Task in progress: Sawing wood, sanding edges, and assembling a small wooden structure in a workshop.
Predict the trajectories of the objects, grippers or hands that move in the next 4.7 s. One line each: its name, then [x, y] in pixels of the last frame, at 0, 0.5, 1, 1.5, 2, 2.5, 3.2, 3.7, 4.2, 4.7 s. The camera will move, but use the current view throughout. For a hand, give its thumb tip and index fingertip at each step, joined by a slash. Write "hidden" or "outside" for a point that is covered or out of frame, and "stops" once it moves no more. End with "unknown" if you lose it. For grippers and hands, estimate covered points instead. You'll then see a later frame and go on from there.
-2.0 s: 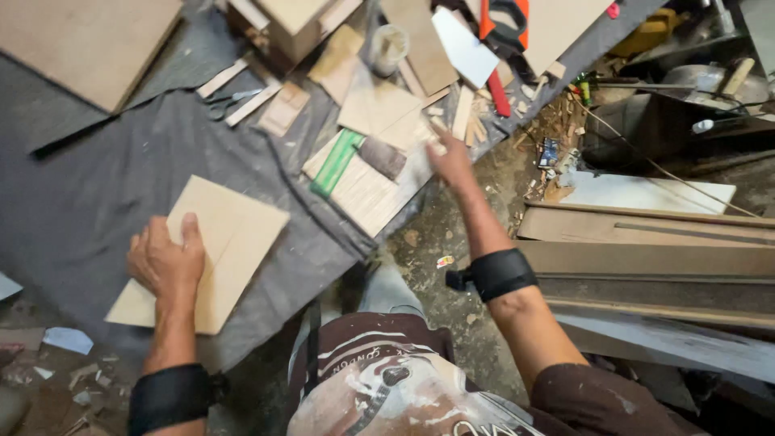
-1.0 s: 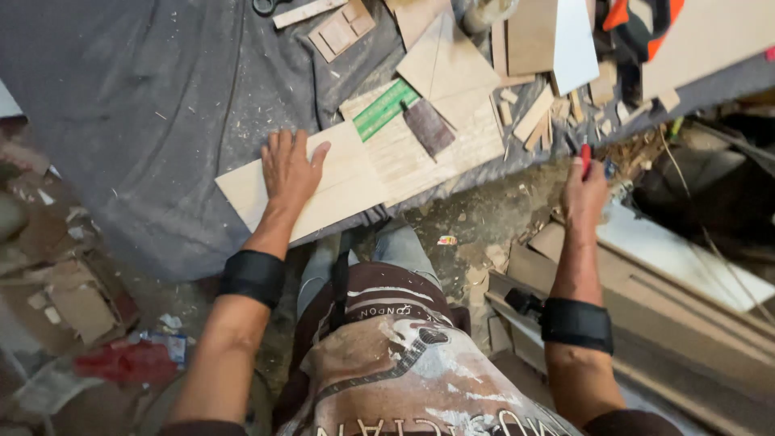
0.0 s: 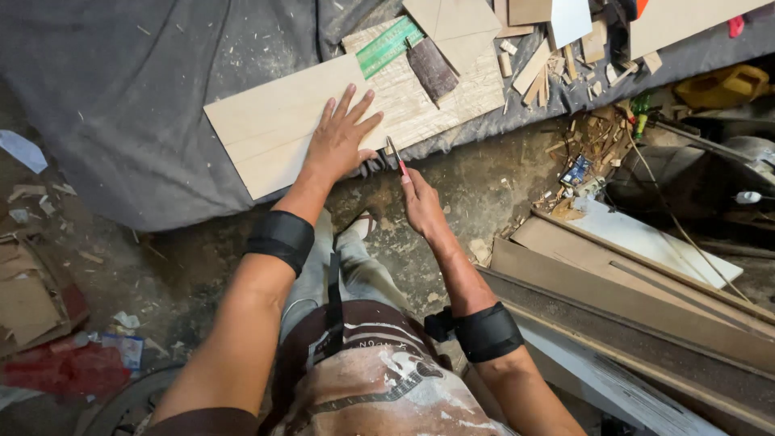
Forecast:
rectangular plywood panel: [294, 125] [295, 127] [298, 126] [309, 152] [307, 159] [304, 150] [305, 100] [318, 155] [335, 205] [329, 202]
red utility knife: [402, 167] [402, 170] [424, 167] [408, 169] [400, 169] [398, 170] [438, 187] [467, 157] [462, 165] [451, 160]
left hand: [373, 159]/[382, 114] [372, 159]/[381, 115] [341, 126]/[292, 60] [353, 150]/[344, 136] [348, 147]/[344, 147] [353, 149]/[341, 133] [331, 154]/[351, 101] [341, 155]/[356, 116] [375, 179]/[380, 149] [381, 174]/[379, 151]
right hand: [404, 175]/[400, 168] [405, 174]/[403, 174] [423, 174]/[414, 181] [406, 178]/[399, 183] [400, 180]/[396, 187] [397, 175]/[395, 181] [420, 190]/[427, 189] [422, 152]/[431, 121] [420, 160]/[425, 135] [417, 162]/[421, 145]

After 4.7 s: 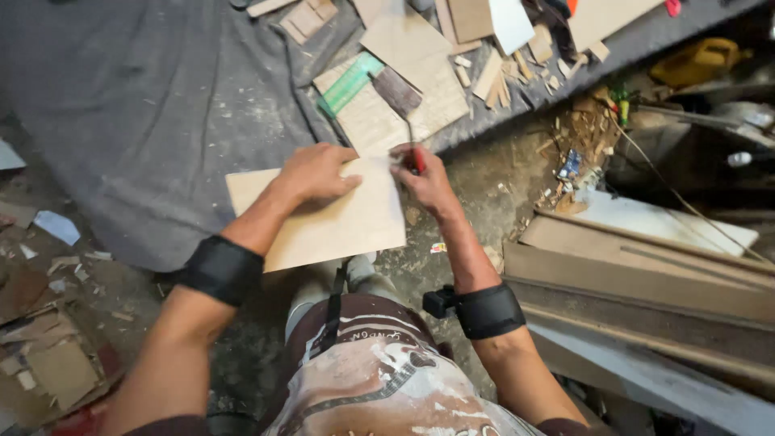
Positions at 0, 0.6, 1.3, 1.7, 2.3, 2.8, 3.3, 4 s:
rectangular plywood panel: [318, 214] [306, 139] [296, 143] stops
red utility knife: [418, 159] [411, 149] [406, 146] [400, 158] [399, 156] [398, 161] [424, 160] [397, 164]
left hand: [359, 182]/[356, 163] [363, 147]/[354, 129] [368, 182]/[377, 148] [364, 178]/[380, 150] [364, 174]/[378, 145] [364, 177]/[378, 146] [373, 174]/[372, 140] [366, 182]/[358, 125]
right hand: [393, 168]/[394, 153] [387, 159]/[397, 156] [395, 147]/[403, 153] [401, 158]/[404, 164] [400, 156]/[404, 162] [397, 157]/[409, 166] [418, 159]/[432, 169] [395, 168]/[395, 162]

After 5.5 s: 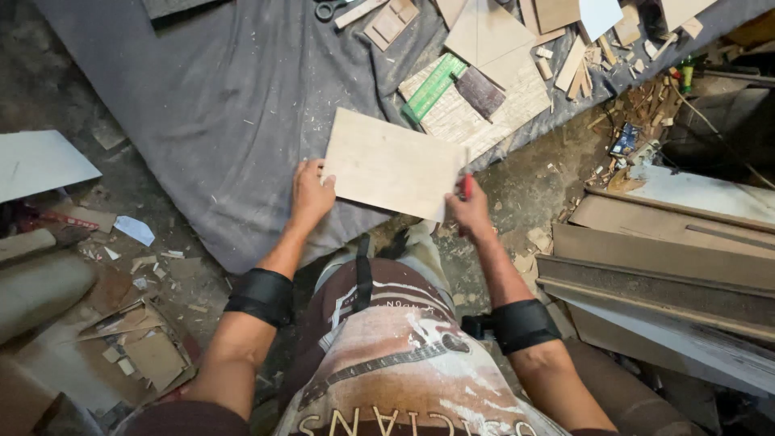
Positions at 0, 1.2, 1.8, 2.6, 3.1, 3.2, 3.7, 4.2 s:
rectangular plywood panel: [394, 166] [459, 164] [409, 169] [381, 97] [505, 113] [512, 111] [509, 112] [515, 114]
red utility knife: [467, 185] [556, 138] [503, 138] [550, 78] stops
dark folded sandpaper: [480, 92] [480, 92] [480, 92] [488, 91] [542, 94] [541, 99] [539, 110] [523, 120]
left hand: [331, 177]/[319, 161] [398, 186]/[387, 163] [393, 198]/[383, 185] [371, 133]/[362, 117] [489, 126]/[488, 98] [491, 124]/[494, 96] [501, 108]/[495, 97] [505, 122]/[503, 110]
right hand: [447, 195]/[456, 182] [536, 139]/[540, 148] [491, 137]/[495, 138] [485, 104]/[500, 99] [531, 111]/[539, 99] [530, 118]/[537, 98] [526, 120]/[533, 119] [513, 119]/[514, 99]

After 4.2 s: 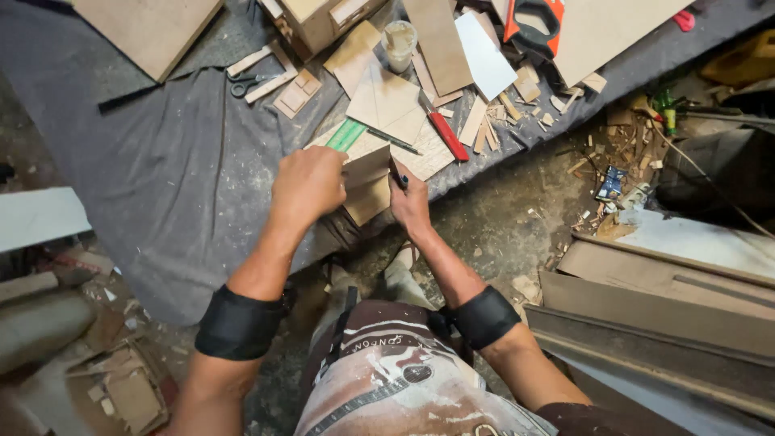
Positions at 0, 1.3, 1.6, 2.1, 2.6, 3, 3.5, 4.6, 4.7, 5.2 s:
rectangular plywood panel: [351, 173] [354, 166] [348, 175] [354, 172] [340, 175] [333, 181] [332, 203] [339, 214] [343, 215] [348, 212]
dark folded sandpaper: [398, 174] [401, 170] [399, 178] [404, 155] [400, 166] [378, 174] [426, 192] [426, 207] [417, 197] [407, 190]
left hand: [339, 180]/[340, 170] [340, 182]/[338, 173] [337, 180]/[339, 175] [337, 180]/[338, 174] [331, 164]/[325, 131] [323, 177]/[312, 153] [339, 233]/[354, 211] [338, 255]/[357, 233] [344, 254]/[360, 233] [349, 255]/[364, 233]
right hand: [388, 174]/[388, 156] [399, 172]/[397, 153] [401, 194]/[395, 169] [404, 170]/[405, 134] [392, 167]/[396, 144] [378, 193]/[381, 172] [429, 189]/[431, 166] [429, 230]/[406, 205] [416, 201]/[414, 188] [404, 200]/[404, 191]

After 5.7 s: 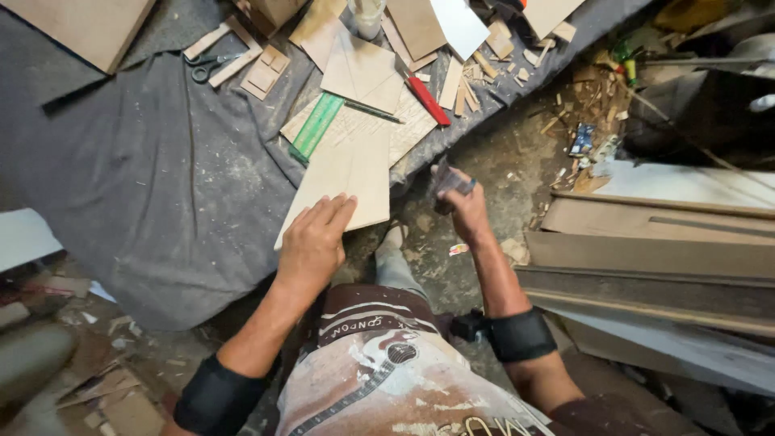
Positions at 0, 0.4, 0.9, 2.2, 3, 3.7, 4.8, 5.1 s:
rectangular plywood panel: [343, 188] [309, 187] [311, 186] [297, 211] [356, 200] [328, 188] [304, 189] [319, 191]
dark folded sandpaper: [451, 180] [409, 169] [360, 146] [318, 188] [411, 95] [391, 145] [385, 145] [397, 145]
left hand: [332, 229]/[352, 199] [282, 217]/[282, 204] [291, 210]/[295, 199] [289, 217]/[296, 208] [333, 203]/[341, 175] [347, 183]/[343, 169] [342, 166]/[340, 157] [334, 168]/[327, 153]
right hand: [438, 194]/[438, 169] [404, 168]/[405, 174] [367, 160]/[351, 141] [342, 207]/[306, 168] [401, 108]/[413, 86] [397, 157]/[393, 137] [381, 143]/[381, 152] [392, 143]/[400, 145]

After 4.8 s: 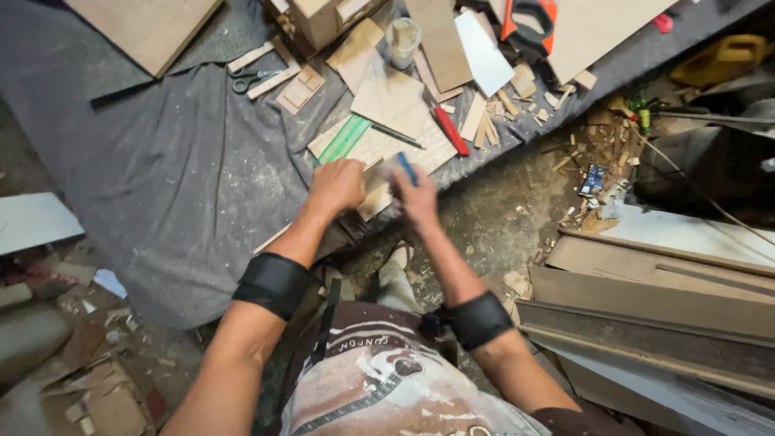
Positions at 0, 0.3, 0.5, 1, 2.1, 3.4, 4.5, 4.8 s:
rectangular plywood panel: [321, 203] [335, 207] [329, 200] [394, 146] outside outside outside outside
dark folded sandpaper: [402, 170] [413, 171] [420, 147] hidden [435, 150] stops
left hand: [360, 185]/[359, 177] [352, 186]/[347, 171] [334, 150]/[328, 130] [321, 154]/[311, 141] [298, 14]/outside outside [303, 17]/[292, 14] [290, 16]/[298, 17]
right hand: [399, 167]/[398, 175] [409, 168]/[416, 171] [418, 137]/[435, 122] [470, 134]/[478, 121] outside outside outside outside

